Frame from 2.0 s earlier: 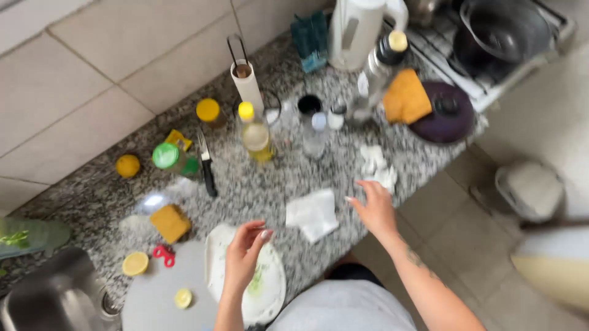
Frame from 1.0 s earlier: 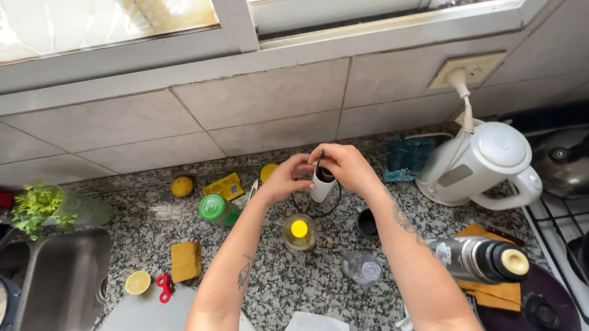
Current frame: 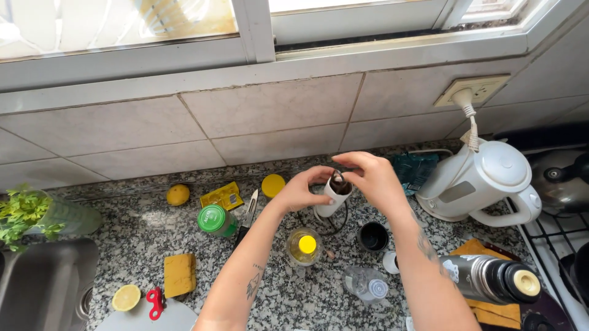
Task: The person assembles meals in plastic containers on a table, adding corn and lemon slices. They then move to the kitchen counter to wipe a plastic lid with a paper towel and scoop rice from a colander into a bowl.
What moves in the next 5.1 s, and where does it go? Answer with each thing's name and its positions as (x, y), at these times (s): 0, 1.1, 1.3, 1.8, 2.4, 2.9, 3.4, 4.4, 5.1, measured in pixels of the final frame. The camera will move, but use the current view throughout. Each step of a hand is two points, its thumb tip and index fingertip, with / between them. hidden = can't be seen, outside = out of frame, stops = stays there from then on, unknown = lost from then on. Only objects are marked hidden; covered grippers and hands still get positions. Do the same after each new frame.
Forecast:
paper towel roll on wire holder: (333, 194) (332, 196) (330, 203) (343, 212) hidden hidden hidden hidden hidden
white paper towel sheet: hidden (307, 192) (300, 190) (233, 164) outside hidden outside hidden hidden
left hand: (335, 203)/(335, 172) (287, 178)/(295, 173) (279, 174)/(285, 174) (209, 208)/(215, 200) outside unknown
right hand: (342, 175)/(336, 159) (350, 176)/(336, 176) (346, 184)/(328, 195) (373, 202)/(369, 150) outside outside outside unknown

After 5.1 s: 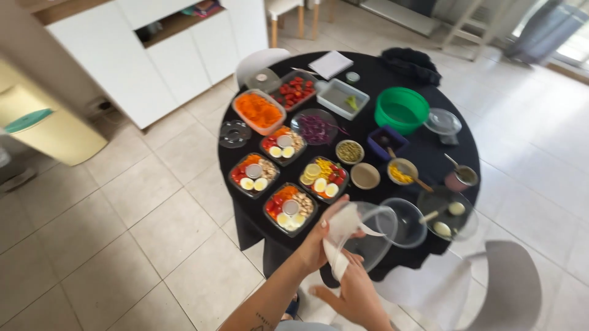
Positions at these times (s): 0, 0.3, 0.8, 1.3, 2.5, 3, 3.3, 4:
white paper towel sheet: (341, 237) (340, 241) (341, 247) (363, 246) (417, 257) (384, 274) (385, 287) (370, 249)
clear plastic bowl: (362, 235) (356, 239) (350, 234) (359, 238) (352, 259) (365, 301) (350, 296) (352, 298)
left hand: (325, 224)/(349, 197) (328, 215)/(347, 204) (315, 218)/(336, 200) (328, 232)/(346, 203) (325, 204)/(358, 213) (370, 279)/(382, 263) (338, 258)/(355, 256) (347, 251)/(357, 251)
right hand: (311, 286)/(330, 240) (301, 293)/(323, 250) (317, 287)/(328, 258) (388, 252)/(365, 225) (436, 274)/(435, 264) (379, 292)/(372, 280) (394, 318)/(384, 289) (388, 280)/(363, 255)

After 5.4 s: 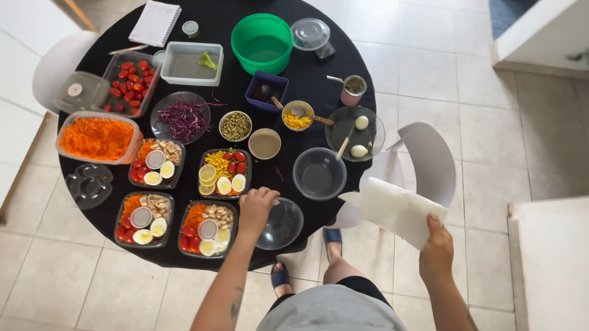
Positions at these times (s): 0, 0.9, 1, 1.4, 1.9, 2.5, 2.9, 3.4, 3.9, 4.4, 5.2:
white paper towel sheet: (398, 211) (328, 177) (326, 186) (325, 181) (330, 173) (373, 117) (379, 121) (382, 98) (374, 156) (405, 143) (414, 178)
clear plastic bowl: (277, 223) (270, 209) stops
clear plastic bowl: (319, 173) (337, 177) (336, 185) (328, 193) (340, 183) (348, 137) (350, 129) (373, 168) (390, 178) (437, 185) (309, 167)
left hand: (277, 202)/(278, 194) (318, 169)/(306, 155) (327, 178)/(312, 162) (317, 182)/(303, 164) (321, 173)/(314, 154) (331, 136)/(322, 121) (336, 138)/(322, 121) (354, 168)/(342, 153) (375, 181)/(363, 165) (423, 197)/(428, 183) (317, 175)/(306, 188)
right hand: (434, 215)/(420, 217) (322, 225)/(305, 202) (324, 228)/(306, 209) (341, 205)/(328, 208) (329, 203)/(320, 196) (388, 108)/(376, 104) (398, 94)/(389, 96) (390, 92)/(391, 97) (380, 151)/(382, 147) (406, 114)/(415, 121) (414, 169)/(420, 168)

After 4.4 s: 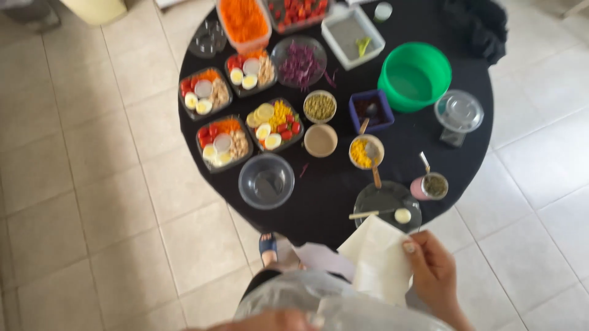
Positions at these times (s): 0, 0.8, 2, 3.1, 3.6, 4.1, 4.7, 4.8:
white paper towel sheet: (379, 259) (367, 294) outside hidden hidden hidden hidden hidden
clear plastic bowl: (354, 314) (322, 192) hidden (336, 193) (336, 193) hidden hidden hidden
left hand: (311, 299)/(334, 299) (312, 200)/(299, 200) outside unknown
right hand: (409, 242)/(409, 256) (376, 289)/(382, 294) outside outside outside outside outside outside

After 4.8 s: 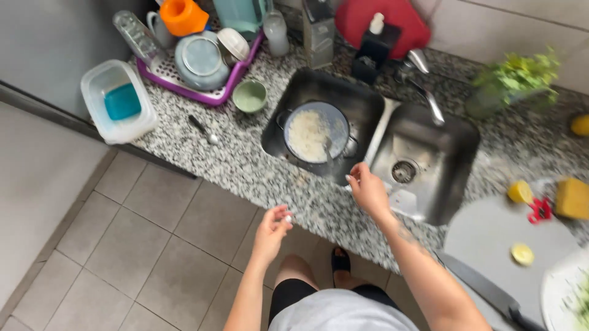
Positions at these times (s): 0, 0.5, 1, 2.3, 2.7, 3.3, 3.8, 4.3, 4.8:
small green bowl: (249, 96) (249, 81) (270, 95) (297, 100) (286, 85) (289, 88) (291, 94) (289, 88) (286, 92)
metal spoon: (329, 150) (329, 122) (332, 114) (315, 101) (311, 125) (313, 130) (320, 101) (331, 110) (308, 130)
left hand: (288, 220)/(285, 206) (240, 91)/(236, 89) (261, 103)/(262, 98) (284, 103)/(288, 97) (276, 88)/(278, 84) (278, 96)/(280, 88) stops
right hand: (349, 179)/(353, 175) (337, 135)/(335, 135) (341, 119)/(337, 116) (326, 118)/(321, 104) (313, 147)/(315, 135) (320, 135)/(316, 131) (329, 115)/(326, 108) (335, 138)/(336, 117) (317, 136)/(313, 132)

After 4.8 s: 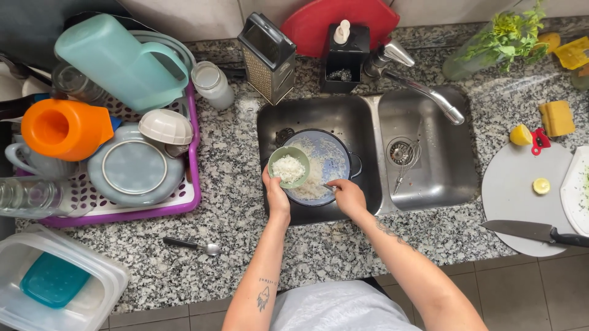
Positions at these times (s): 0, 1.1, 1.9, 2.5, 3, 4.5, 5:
small green bowl: (288, 167) (285, 165) (286, 169) (301, 169) (307, 168) (279, 170) (307, 170)
metal spoon: (323, 186) (310, 157) (322, 184) (342, 164) (330, 163) (327, 188) (337, 167)
left hand: (279, 178)/(269, 164) (276, 177)/(267, 161) (276, 184)/(265, 166) (290, 181)/(281, 166) (295, 179)/(286, 160) (270, 186)/(257, 164) (296, 182)/(286, 163)
right hand: (338, 189)/(328, 184) (328, 168)/(317, 164) (335, 187)/(325, 181) (360, 177)/(349, 168) (356, 188)/(339, 175) (342, 196)/(333, 187) (360, 183)/(346, 171)

